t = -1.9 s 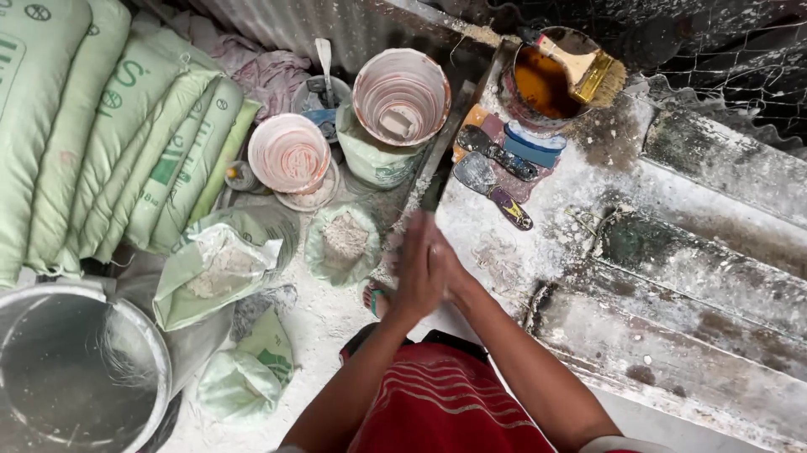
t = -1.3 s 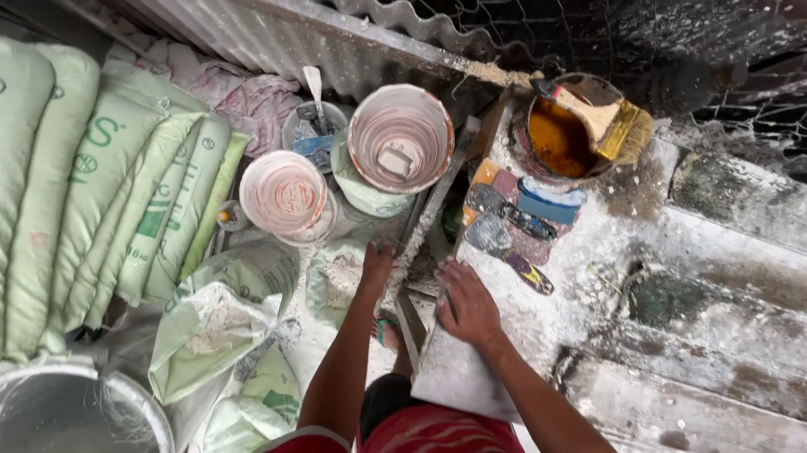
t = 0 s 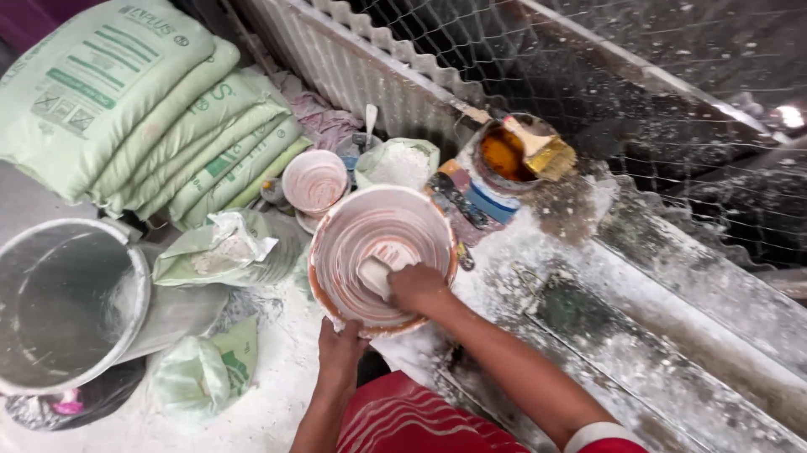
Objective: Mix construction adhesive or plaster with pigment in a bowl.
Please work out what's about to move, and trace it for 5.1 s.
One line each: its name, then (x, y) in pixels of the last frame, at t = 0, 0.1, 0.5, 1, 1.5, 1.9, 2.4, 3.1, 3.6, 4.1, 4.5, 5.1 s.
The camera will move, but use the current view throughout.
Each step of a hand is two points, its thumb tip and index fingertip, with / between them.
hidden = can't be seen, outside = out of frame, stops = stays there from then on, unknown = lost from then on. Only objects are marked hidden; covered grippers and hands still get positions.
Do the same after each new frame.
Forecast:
large orange plaster-coated bucket: (382, 259) (384, 269) (387, 272) (407, 285) (404, 294) (389, 308) (386, 292) (387, 294) (387, 294) (384, 302) (372, 302) (385, 311)
small white plastic scoop: (377, 276) (376, 282) (381, 276) (544, 219) (522, 222) stops
putty knife with purple and yellow handle: (462, 250) (462, 250) (462, 250) hidden hidden hidden hidden (495, 232) (356, 227) (406, 245) (437, 261) (371, 265)
left hand: (359, 321)/(350, 311) (364, 328)/(350, 317) (375, 329)/(336, 320) (338, 281)/(315, 267) (330, 270)/(342, 279) (391, 287)/(360, 246) (323, 240)/(312, 228) (337, 213)/(328, 196) (377, 232)/(382, 215) (398, 268)/(394, 247) (426, 291)/(419, 264) (386, 278)/(379, 253)
right hand: (394, 299)/(398, 287) (397, 308)/(399, 298) (397, 292)/(400, 276) (540, 231)/(550, 235) (465, 258)/(466, 242) (437, 256)/(434, 227) (447, 228)/(438, 212) (497, 256)/(500, 247) (386, 273)/(380, 255) (436, 256)/(426, 233) (437, 274)/(430, 250) (439, 274)/(431, 240)

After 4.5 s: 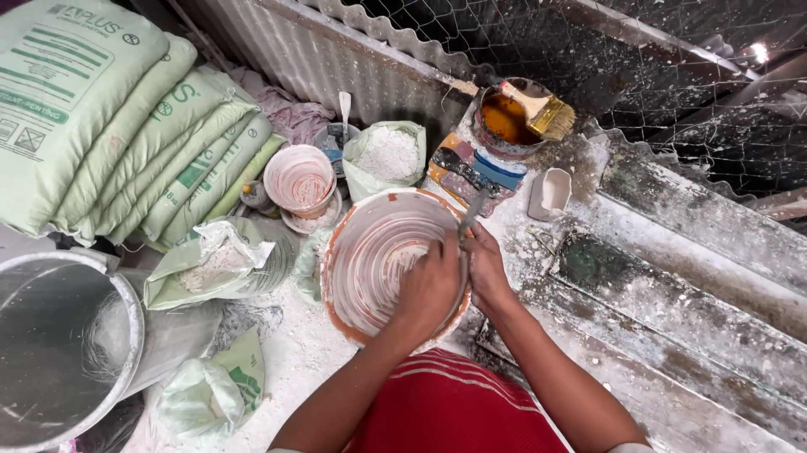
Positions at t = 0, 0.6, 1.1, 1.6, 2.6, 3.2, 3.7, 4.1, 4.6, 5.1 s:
large orange plaster-coated bucket: (397, 269) (409, 279) (401, 264) (409, 264) (398, 268) (400, 277) (410, 285) (416, 282) (410, 277) (404, 279)
putty knife with purple and yellow handle: (463, 229) (394, 233) (430, 250) (410, 245) (422, 243) (430, 272) (414, 263) (410, 259) (435, 259) (440, 262)
left hand: (454, 257)/(447, 230) (412, 245)/(405, 220) (422, 273)/(412, 250) (422, 267)/(424, 232) (417, 251)/(418, 216) (418, 279)/(420, 270) (415, 286)/(430, 264) (426, 279)/(429, 277) (434, 269)/(446, 249) (439, 269)/(441, 262)
right hand: (461, 243)/(452, 220) (462, 244)/(452, 211) (473, 210)/(453, 211) (471, 203)/(451, 202) (460, 206)/(441, 206) (452, 208)/(441, 213) (461, 196)/(441, 201) (473, 219)/(454, 218) (461, 208)/(450, 222) (467, 194)/(430, 211)

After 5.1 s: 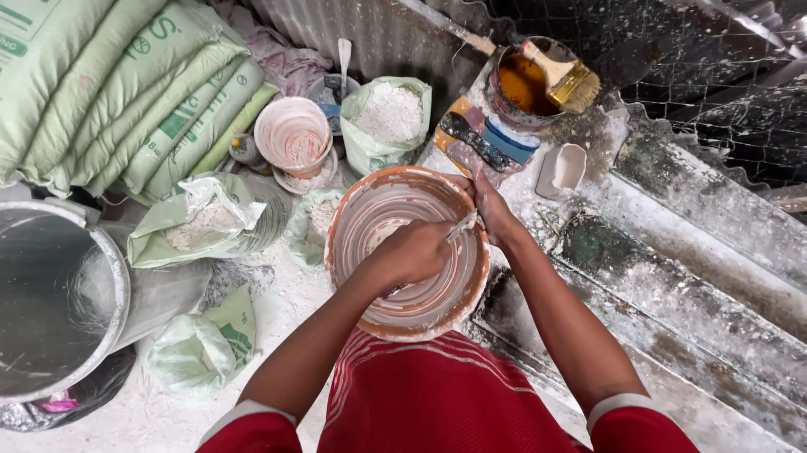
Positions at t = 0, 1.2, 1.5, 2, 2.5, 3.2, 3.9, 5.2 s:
putty knife with purple and yellow handle: (446, 238) (445, 244) (446, 240) (449, 259) (437, 228) (405, 222) (399, 238) (456, 260)
left hand: (446, 246)/(448, 237) (432, 238)/(427, 241) (431, 240)/(441, 232) (444, 262)/(456, 254) (424, 219)/(425, 221) (404, 222)/(404, 213) (399, 243)/(403, 234) (450, 266)/(464, 257)
right hand: (479, 165)/(437, 180) (457, 173)/(436, 182) (438, 163)/(426, 171) (491, 202)/(482, 195) (465, 183)/(457, 178) (498, 179)/(484, 171) (431, 199)/(429, 193) (501, 217)/(491, 197)

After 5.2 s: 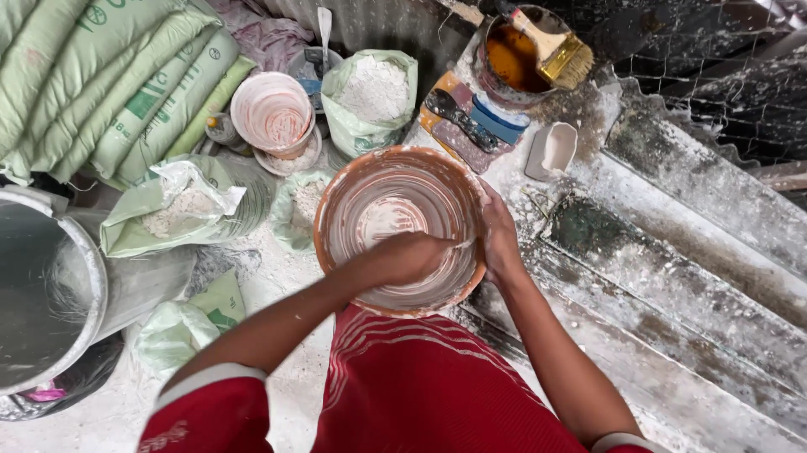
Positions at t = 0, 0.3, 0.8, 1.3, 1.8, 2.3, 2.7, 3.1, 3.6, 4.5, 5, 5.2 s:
large orange plaster-coated bucket: (402, 229) (404, 234) (391, 237) (403, 249) (397, 234) (407, 205) (398, 209) (388, 206) (384, 203) (373, 217) stops
putty knife with purple and yellow handle: (444, 247) (438, 261) (416, 212) (418, 205) (428, 205) (434, 256) (417, 275) (442, 269) (408, 300) (346, 264) (420, 278) (357, 252)
left hand: (438, 254)/(452, 243) (428, 257)/(442, 247) (429, 246)/(425, 248) (430, 224)/(429, 223) (426, 223)/(440, 216) (443, 229)/(442, 240) (433, 251)/(426, 259) (451, 254)/(444, 264) (421, 271)/(423, 263) (369, 278)/(367, 278) (427, 269)/(422, 270) (373, 272)/(371, 260)
right hand: (490, 201)/(480, 179) (476, 171)/(464, 163) (426, 154)/(411, 150) (420, 160)/(407, 158) (416, 148)/(397, 147) (452, 141)/(435, 131) (435, 151)/(420, 140) (426, 158)/(410, 145) (406, 153)/(391, 142) (380, 160)/(369, 152) (381, 158)/(368, 148) (375, 161)/(364, 152)

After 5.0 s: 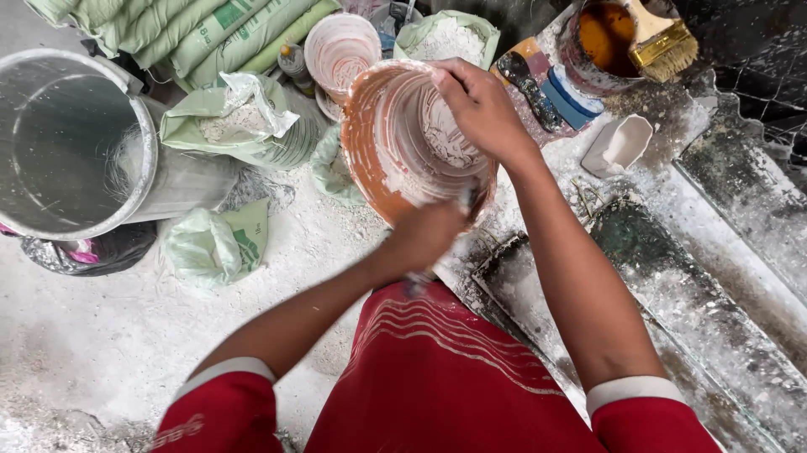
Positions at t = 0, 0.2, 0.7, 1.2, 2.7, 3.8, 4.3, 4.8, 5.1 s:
large orange plaster-coated bucket: (419, 145) (418, 144) (421, 141) (411, 163) (427, 160) (428, 163) (431, 160) (428, 155) (453, 142)
putty knife with purple and yellow handle: (444, 230) (390, 190) (393, 203) (458, 216) (438, 194) (476, 185) (452, 154) (438, 154) (476, 183)
left hand: (454, 223)/(448, 224) (400, 214)/(401, 202) (410, 206)/(407, 204) (458, 193)/(457, 194) (457, 179)/(448, 172) (471, 156)/(465, 147) (479, 164)/(459, 157) (451, 160)/(452, 159) (482, 187)/(478, 185)
right hand: (438, 78)/(428, 68) (431, 79)/(423, 73) (436, 58)/(430, 53) (410, 100)/(399, 92) (432, 95)/(420, 88) (432, 99)/(421, 95) (433, 96)/(420, 90) (435, 91)/(420, 80) (527, 105)/(544, 64)

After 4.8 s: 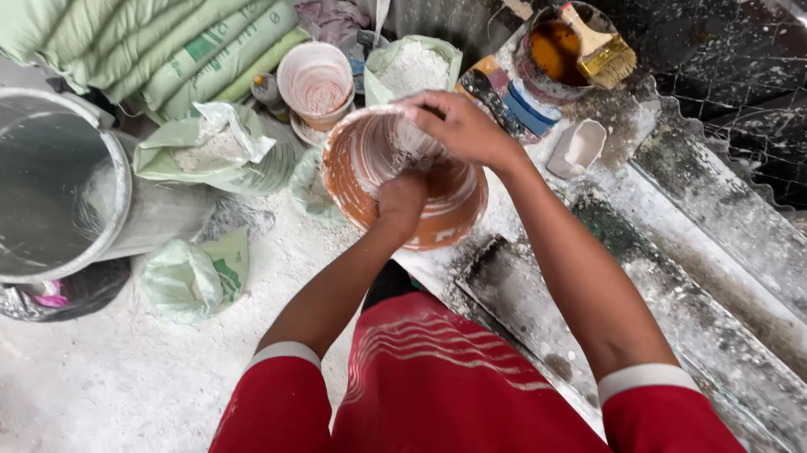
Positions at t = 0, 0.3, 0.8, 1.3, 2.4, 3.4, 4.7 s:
large orange plaster-coated bucket: (405, 177) (427, 165) (472, 195) (440, 198) (397, 209) stops
putty knife with purple and yellow handle: (414, 179) (451, 203) (455, 237) (429, 239) (426, 252) (447, 211) (424, 239)
left hand: (426, 184)/(427, 184) (457, 206)/(453, 204) (461, 229)/(462, 230) (439, 217)/(442, 217) (437, 226)/(443, 224) (474, 187)/(471, 182) (405, 221)/(410, 216)
right hand: (407, 119)/(393, 111) (489, 129)/(502, 93) (493, 123)/(496, 113) (460, 173)/(457, 122) (394, 167)/(386, 140) (392, 173)/(374, 150) (380, 167)/(369, 144)

